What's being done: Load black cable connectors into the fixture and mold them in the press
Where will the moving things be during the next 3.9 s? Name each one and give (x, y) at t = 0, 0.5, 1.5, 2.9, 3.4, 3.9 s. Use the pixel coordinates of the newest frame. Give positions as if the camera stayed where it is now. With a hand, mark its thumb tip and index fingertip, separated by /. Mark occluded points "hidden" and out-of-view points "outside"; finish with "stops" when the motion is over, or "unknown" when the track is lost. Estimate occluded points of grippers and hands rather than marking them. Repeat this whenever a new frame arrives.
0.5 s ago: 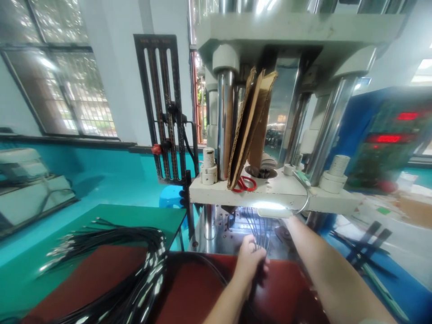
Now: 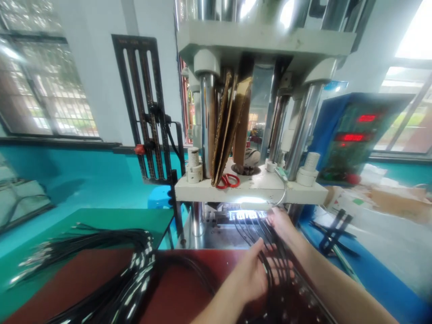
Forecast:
metal fixture bar: (248, 215) (284, 246) (357, 266) (332, 306) hidden hidden
bundle of black cables: (269, 270) outside outside (202, 256) (145, 249) (129, 287)
left hand: (260, 236)/(276, 247) (325, 287)/(326, 307) outside unknown
right hand: (268, 201)/(266, 208) (321, 235)/(319, 241) (406, 289)/(399, 294) (246, 312)/(243, 316) unknown

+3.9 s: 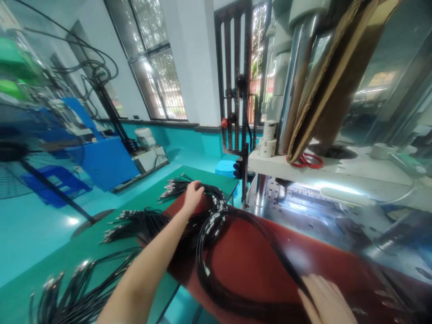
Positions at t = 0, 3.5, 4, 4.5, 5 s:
left hand: (212, 188)/(211, 184) (290, 202)/(304, 204) (299, 207)/(310, 205) (294, 205)/(308, 202) (299, 209)/(311, 205)

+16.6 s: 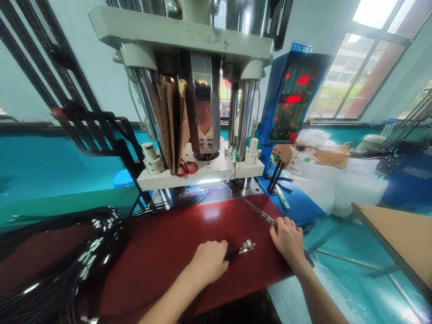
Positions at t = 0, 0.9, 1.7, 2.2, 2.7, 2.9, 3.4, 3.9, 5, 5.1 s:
metal fixture bar: (265, 215) (269, 219) (271, 222) (271, 222) (271, 222) (263, 217) (254, 232) (246, 224) stops
bundle of black cables: (226, 257) (235, 254) (229, 259) (248, 247) (246, 250) (242, 236) (234, 243) (237, 237) (235, 230) (234, 231)
left hand: (225, 262)/(224, 253) (233, 260)/(233, 258) (243, 251)/(239, 259) (257, 248)/(252, 253) (254, 246)/(253, 250) (250, 243)/(245, 248) (248, 247)/(242, 252) (248, 247)/(249, 254) stops
right hand: (275, 225)/(277, 226) (275, 226)/(277, 225) (249, 224)/(236, 218) (249, 222)/(236, 218) (243, 238)/(233, 219) (269, 232)/(263, 213) (263, 243)/(260, 243) (255, 234)/(248, 228) stops

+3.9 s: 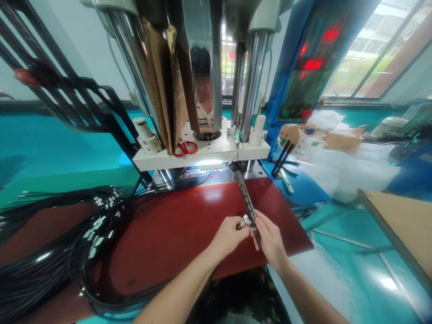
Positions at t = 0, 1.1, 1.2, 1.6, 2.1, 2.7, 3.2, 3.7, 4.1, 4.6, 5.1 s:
metal fixture bar: (248, 207) (248, 209) (247, 209) (246, 208) (249, 209) (246, 209) (244, 208) (242, 207) (246, 207) (243, 212) (241, 213)
bundle of black cables: (238, 226) (239, 222) (238, 223) (238, 222) (232, 220) (236, 220) (235, 219) (235, 221) (229, 222) stops
left hand: (249, 229)/(250, 235) (251, 230)/(250, 232) (249, 231)/(250, 233) (249, 231)/(251, 233) (245, 213)/(243, 222) (246, 223)/(243, 227) (248, 221)/(243, 226) (246, 217)/(243, 226) (237, 208)/(238, 218) (239, 216)/(238, 224) (238, 211)/(235, 220)
right hand: (257, 217)/(250, 211) (256, 219)/(252, 209) (255, 219)/(252, 209) (255, 220)/(252, 209) (256, 219)/(252, 208) (254, 219)/(251, 209) (252, 219)/(250, 209) (251, 220)/(249, 209) (254, 219)/(251, 209) (251, 220)/(249, 211) (249, 222)/(246, 211)

